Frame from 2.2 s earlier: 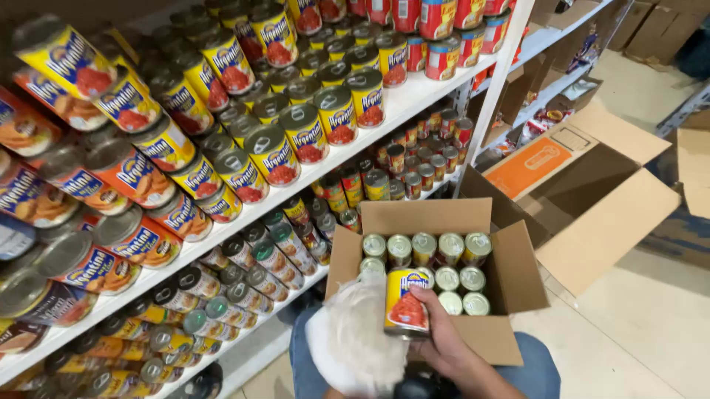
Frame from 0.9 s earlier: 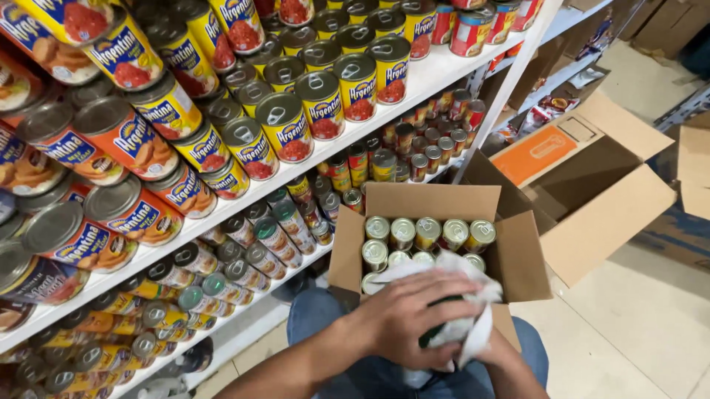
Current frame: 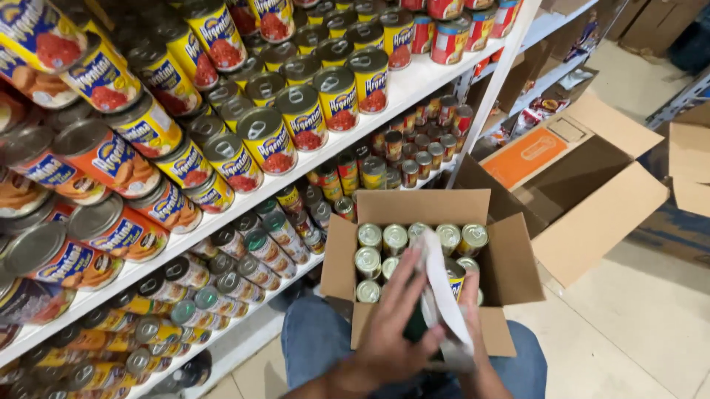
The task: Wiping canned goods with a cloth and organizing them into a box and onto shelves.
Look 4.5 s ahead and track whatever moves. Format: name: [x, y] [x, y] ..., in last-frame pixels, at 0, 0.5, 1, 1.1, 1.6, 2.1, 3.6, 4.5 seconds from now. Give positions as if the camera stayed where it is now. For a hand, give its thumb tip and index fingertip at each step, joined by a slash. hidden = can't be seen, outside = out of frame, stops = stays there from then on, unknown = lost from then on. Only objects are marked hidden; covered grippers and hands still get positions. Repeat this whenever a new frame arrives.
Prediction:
white cloth with green scouring pad: [439, 299] [405, 260] [393, 256] [398, 272] [403, 268] [395, 279] [423, 301] [385, 315]
yellow Argentina corned beef can: [451, 283] [445, 257] [439, 266] [437, 266] [457, 259] [437, 273] hidden [391, 206]
left hand: [441, 326]/[421, 268] [410, 278]/[405, 251] [399, 263]/[412, 252] [403, 265]/[423, 257] [404, 266]/[383, 240] [414, 295]/[388, 252] [442, 347]/[413, 299] [364, 297]/[369, 274]
right hand: [469, 291]/[445, 262] [435, 283]/[453, 232] [451, 278]/[458, 231] [451, 274]/[463, 233] [423, 290]/[444, 244] [418, 305]/[435, 254] [455, 320]/[421, 282] [386, 227]/[411, 171]

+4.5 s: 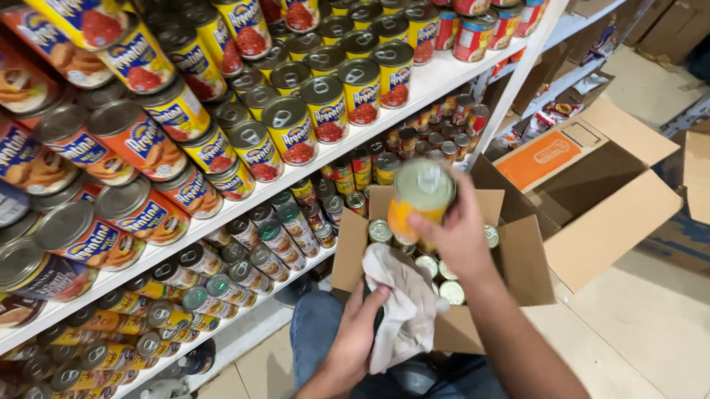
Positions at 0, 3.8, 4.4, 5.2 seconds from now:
white cloth with green scouring pad: [401, 307] [343, 314] [343, 328] [339, 319]
yellow Argentina corned beef can: [419, 199] [300, 30] stops
yellow Argentina corned beef can: hidden hidden [483, 273] [402, 282]
left hand: [382, 288]/[386, 266] [337, 319]/[333, 315] [335, 317]/[320, 317] [309, 322]/[326, 307]
right hand: [412, 219]/[438, 167] [340, 7]/outside [498, 261]/[498, 251] [402, 289]/[405, 270]

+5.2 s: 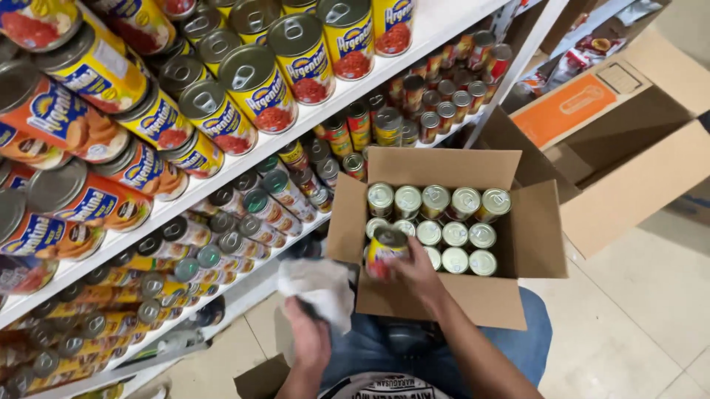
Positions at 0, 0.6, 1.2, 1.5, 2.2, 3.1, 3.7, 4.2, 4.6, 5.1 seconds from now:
white cloth with green scouring pad: [319, 290] [444, 270] [420, 264] [439, 269] [445, 271] [417, 281] [432, 266] [431, 277] [421, 278] [396, 277]
yellow Argentina corned beef can: [386, 253] [410, 257] [440, 262] hidden hidden [443, 274] [455, 258] [459, 264] [445, 279] [428, 267]
left hand: [287, 295]/[306, 278] [435, 303]/[439, 274] [391, 260]/[390, 236] [438, 294]/[424, 246] [438, 304]/[434, 265] [417, 284]/[405, 241] [433, 295]/[417, 254] [429, 288]/[414, 248] [425, 299]/[404, 246] [390, 271]/[395, 249]
right hand: [387, 260]/[392, 239] [429, 280]/[424, 257] [440, 273]/[447, 246] [452, 271]/[430, 251] [473, 270]/[438, 247] [437, 291]/[442, 246] [443, 283]/[458, 239] [452, 278]/[449, 246] [447, 294]/[448, 252] [417, 292]/[450, 244]

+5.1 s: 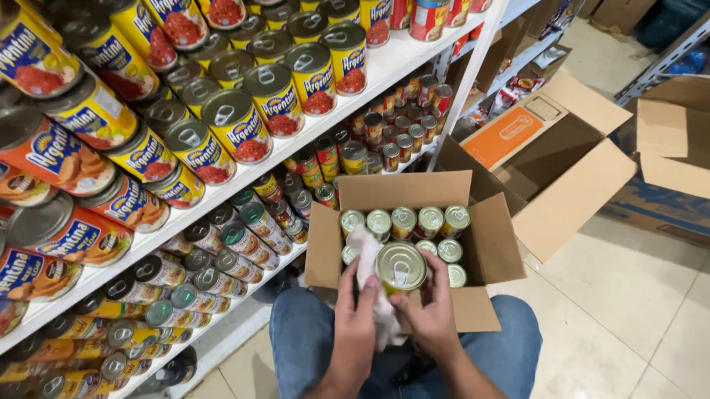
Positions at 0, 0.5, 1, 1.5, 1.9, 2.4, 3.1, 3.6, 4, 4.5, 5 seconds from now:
white cloth with green scouring pad: [373, 288] [395, 276] [429, 318] [428, 325] [421, 321] [406, 308] [406, 329] [408, 324] [401, 307] [408, 318] [412, 320]
yellow Argentina corned beef can: [399, 273] [410, 305] [423, 365] [420, 359] [418, 355] [415, 350] hidden hidden [412, 349] [423, 351] [434, 354]
left hand: [366, 282]/[369, 263] [394, 289]/[387, 251] [411, 360]/[421, 313] [417, 350]/[411, 306] [421, 335]/[400, 305] [410, 322]/[386, 293] [402, 327]/[384, 301] [401, 326]/[386, 298] [396, 320]/[383, 287] [405, 332]/[392, 298] [411, 336]/[400, 296]
right hand: [392, 298]/[417, 251] [423, 309]/[407, 276] [423, 315]/[410, 289] [411, 312]/[397, 301] [420, 299]/[402, 291] [426, 294]/[401, 284] [401, 315]/[386, 301] [421, 303]/[400, 294] [417, 297]/[399, 289] [423, 294]/[408, 288] [442, 286]/[412, 285]

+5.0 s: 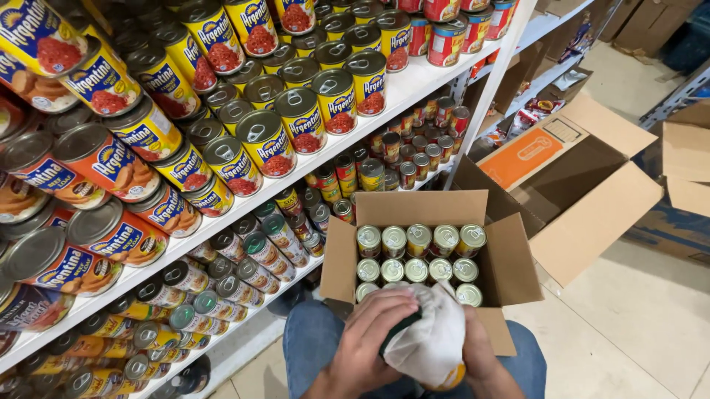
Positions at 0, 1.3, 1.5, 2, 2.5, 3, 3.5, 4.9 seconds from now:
white cloth with green scouring pad: [426, 335] [421, 303] [429, 293] [428, 300] [420, 312] [416, 295] [407, 304] [412, 314]
yellow Argentina corned beef can: [448, 375] hidden hidden hidden [441, 284] [437, 295] [431, 306] [437, 287]
left hand: [424, 350]/[414, 310] [422, 343]/[393, 279] [432, 338]/[426, 297] [415, 335]/[397, 277] [408, 327]/[396, 275] [404, 283]/[397, 256] [400, 285]/[400, 257] [413, 325]/[380, 287]
right hand: [457, 305]/[426, 303] [449, 296]/[426, 274] [445, 294]/[423, 273] [445, 293]/[432, 269] [444, 303]/[439, 265] [452, 289]/[433, 266] [473, 299]/[443, 277] [436, 310]/[463, 278]

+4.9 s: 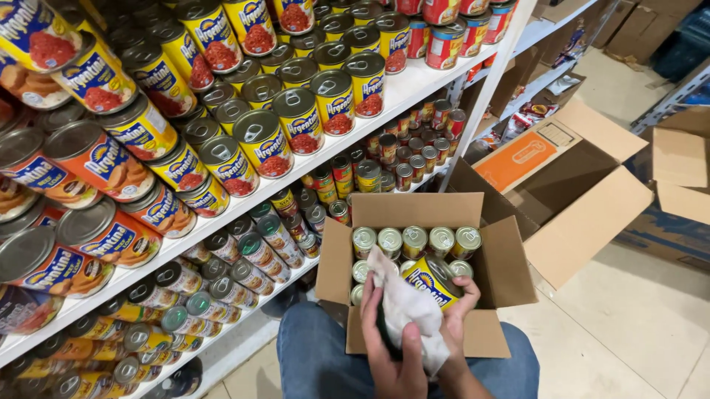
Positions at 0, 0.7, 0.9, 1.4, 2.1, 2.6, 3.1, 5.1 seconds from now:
white cloth with green scouring pad: [408, 313] [405, 318] [431, 318] [395, 294] [408, 302] [438, 313] [392, 288] hidden
yellow Argentina corned beef can: [433, 286] [430, 292] [444, 282] [419, 309] [428, 328] [450, 276] [414, 294] [345, 4]
left hand: [409, 323]/[376, 285] [399, 347]/[376, 313] [422, 344]/[415, 301] [388, 311]/[382, 279] [387, 283]/[411, 276] [435, 329]/[412, 274] [369, 283]/[387, 277] unknown
right hand: [432, 309]/[459, 278] [444, 307]/[436, 285] [462, 298]/[449, 259] [414, 347]/[443, 270] [414, 356]/[432, 289] [446, 296]/[447, 267] [426, 311]/[431, 267] outside

